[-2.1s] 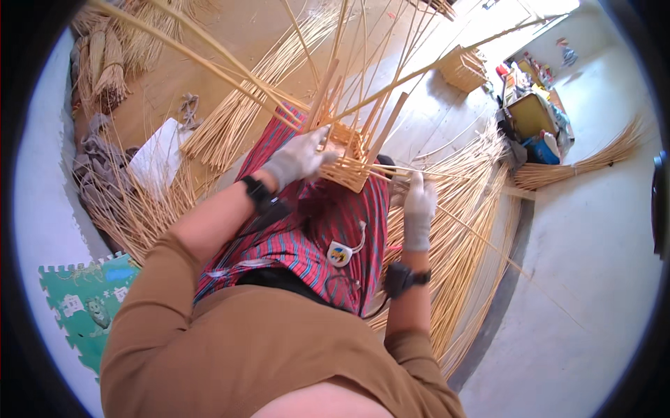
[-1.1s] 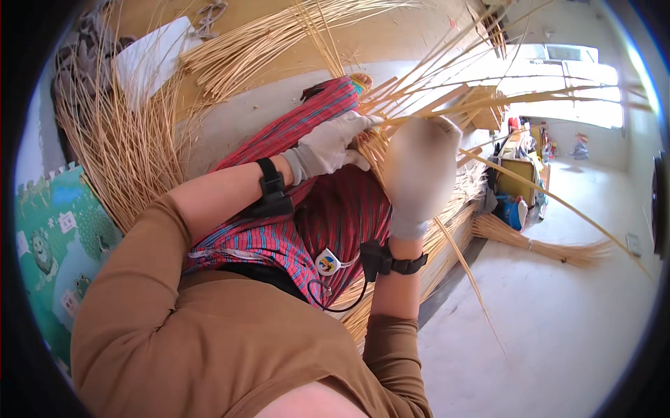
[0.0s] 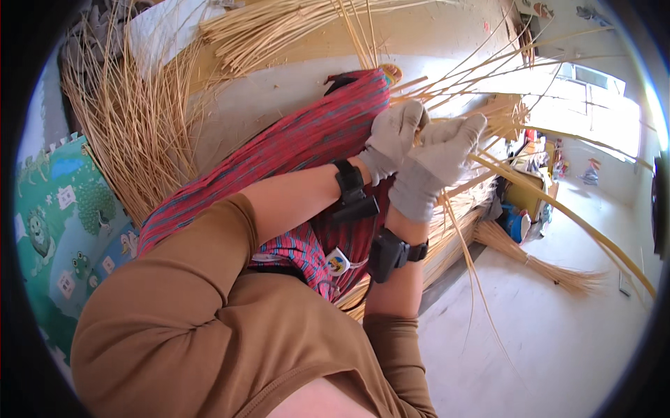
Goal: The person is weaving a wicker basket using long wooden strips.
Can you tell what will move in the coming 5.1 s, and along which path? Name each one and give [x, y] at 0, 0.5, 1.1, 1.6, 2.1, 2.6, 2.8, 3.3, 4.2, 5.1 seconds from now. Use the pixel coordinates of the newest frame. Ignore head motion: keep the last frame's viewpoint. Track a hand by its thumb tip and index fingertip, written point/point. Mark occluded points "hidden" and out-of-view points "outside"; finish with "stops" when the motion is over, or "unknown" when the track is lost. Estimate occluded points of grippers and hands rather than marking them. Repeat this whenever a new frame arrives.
partly woven wicker basket: [421, 141] [404, 180] [385, 166] [386, 159] [369, 146] [388, 162] [393, 164] [389, 151] stops
small white tape measure: [336, 262] [336, 262] [336, 262] [336, 262] [336, 262] [336, 262] [336, 262] [336, 262] [336, 262] [371, 240]
left hand: [421, 107]/[421, 125] [404, 106]/[405, 114] [408, 86]/[412, 129] [387, 155]/[396, 130] [374, 134]/[380, 120] [396, 145]/[384, 129] [397, 138]/[387, 125] [404, 174]/[389, 165] [349, 156]/[389, 135] [361, 212]/[356, 210]
right hand: [480, 120]/[452, 139] [346, 216]/[358, 219] [429, 207]/[425, 199] [432, 196]/[427, 187] [431, 90]/[455, 80] [440, 210]/[437, 202] [437, 212]/[432, 202] [444, 198]/[449, 195] [366, 170]/[415, 168] [359, 236]/[384, 215]

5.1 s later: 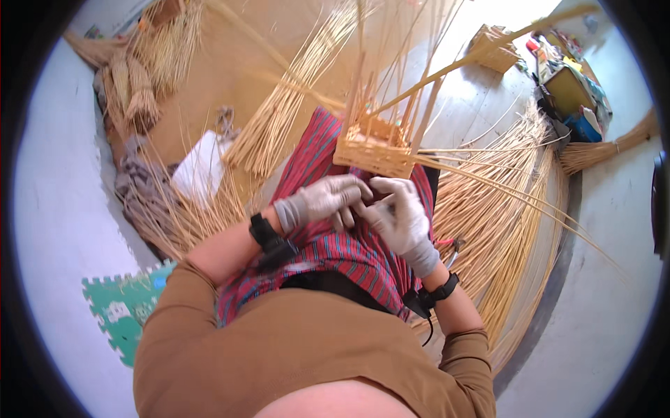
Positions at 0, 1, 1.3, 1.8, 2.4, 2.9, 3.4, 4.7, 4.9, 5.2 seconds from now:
partly woven wicker basket: [375, 148] [375, 148] [375, 148] [375, 148] [375, 148] [362, 145] [363, 145] [370, 146] [360, 146] [346, 146]
small white tape measure: [375, 207] [455, 94] [455, 93] [448, 86] [387, 244] [379, 256] stops
left hand: [362, 194]/[368, 199] [354, 63]/[360, 57] [353, 61]/[357, 58] [353, 61]/[358, 59] [328, 164]/[328, 162] [392, 182]/[404, 134] [390, 180]/[402, 133] [426, 81]/[433, 95] [423, 127]/[422, 116] [330, 150]/[328, 130]
right hand: [368, 211]/[377, 184] [445, 91]/[450, 97] [447, 93]/[447, 88] [455, 98]/[434, 78] [379, 235]/[370, 203] [446, 167]/[447, 167] [458, 168]/[468, 167] [399, 138]/[405, 137] [406, 138]/[409, 138] [358, 126]/[386, 91]

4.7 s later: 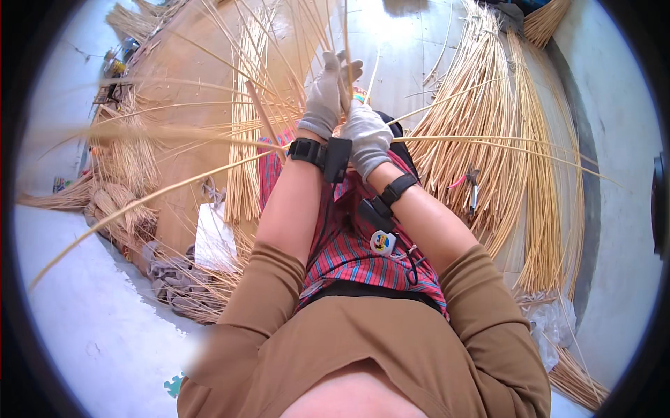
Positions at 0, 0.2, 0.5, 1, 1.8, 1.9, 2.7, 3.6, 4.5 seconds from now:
partly woven wicker basket: [327, 141] [316, 147] [307, 154] [325, 147] [332, 144] [333, 145] [335, 146] [334, 157] [329, 146]
left hand: [328, 53]/[351, 59] [354, 98]/[349, 87] [291, 168]/[279, 152] [314, 172]/[300, 159] [333, 153]/[334, 156] [334, 151]/[337, 160] [268, 154]/[276, 146] [315, 163]/[307, 157] [296, 142]/[284, 142]
right hand: [347, 118]/[353, 113] [353, 114]/[357, 112] [281, 145]/[281, 99] [329, 127]/[338, 110] [373, 113]/[377, 105] [330, 103]/[323, 83] [251, 228]/[245, 213] [289, 128]/[281, 123] [401, 124]/[403, 122]

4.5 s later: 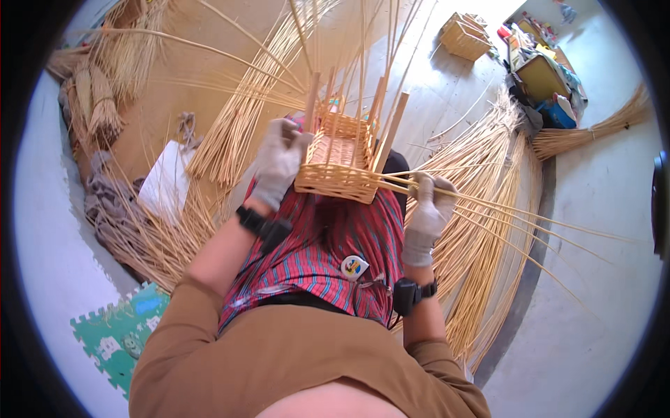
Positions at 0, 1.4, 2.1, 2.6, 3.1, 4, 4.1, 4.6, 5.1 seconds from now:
partly woven wicker basket: [340, 157] [340, 160] [337, 173] [332, 151] [356, 84] [389, 138] [393, 141] [381, 145] [380, 121]
left hand: [316, 137]/[302, 129] [318, 147]/[325, 132] [448, 98]/[440, 61] [370, 191]/[371, 142] [381, 53]/outside [357, 84]/[360, 84] [350, 89]/[354, 90] [328, 89]/[334, 90] [319, 67]/[329, 73]
right hand: [421, 175]/[422, 174] [365, 149]/[362, 132] [366, 155]/[379, 155] [383, 205]/[385, 195] [426, 122]/[428, 116] [462, 144]/[450, 144] [461, 150]/[447, 150] [463, 150]/[446, 148] [346, 242]/[346, 232]

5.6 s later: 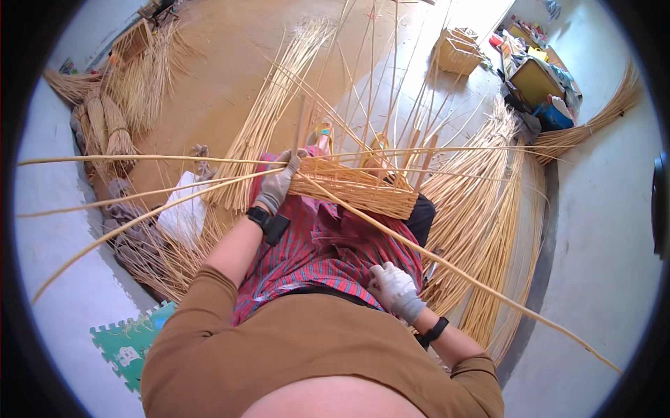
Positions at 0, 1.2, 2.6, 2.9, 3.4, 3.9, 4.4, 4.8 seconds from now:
small white tape measure: hidden [427, 180] [443, 141] [442, 145] [434, 141] [443, 140] [399, 281] [399, 281]
left hand: [299, 158]/[304, 155] [297, 159]/[294, 155] [296, 107]/[297, 103] [298, 105]/[301, 103] [295, 105]/[301, 104] [287, 107]/[288, 98] [313, 208]/[310, 191] [330, 190]/[323, 184]
right hand: [371, 288]/[373, 278] [418, 179]/[422, 181] [444, 148]/[433, 136] [434, 145]/[431, 132] [425, 151]/[424, 138] [436, 140]/[438, 143] [377, 215]/[377, 201] [374, 202]/[378, 203]

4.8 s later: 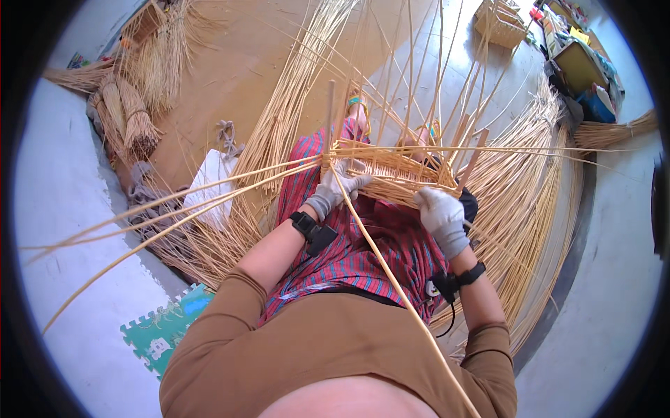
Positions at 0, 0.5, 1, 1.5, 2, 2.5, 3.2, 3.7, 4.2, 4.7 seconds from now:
left hand: [371, 179]/[363, 169] [375, 175]/[364, 172] [375, 178]/[364, 172] [371, 178]/[361, 171] [370, 177]/[361, 169] [371, 180]/[368, 175] [362, 169]/[363, 174] [398, 176]/[394, 167] [407, 171]/[397, 171] [437, 160]/[427, 154]
right hand: [418, 197]/[422, 198] [407, 196]/[414, 199] outside/[504, 381] [422, 316]/[446, 313] [414, 119]/[417, 114] [346, 112]/[354, 111] [383, 101]/[401, 62] [447, 172]/[447, 171] [472, 177]/[470, 174] [487, 180]/[491, 177]

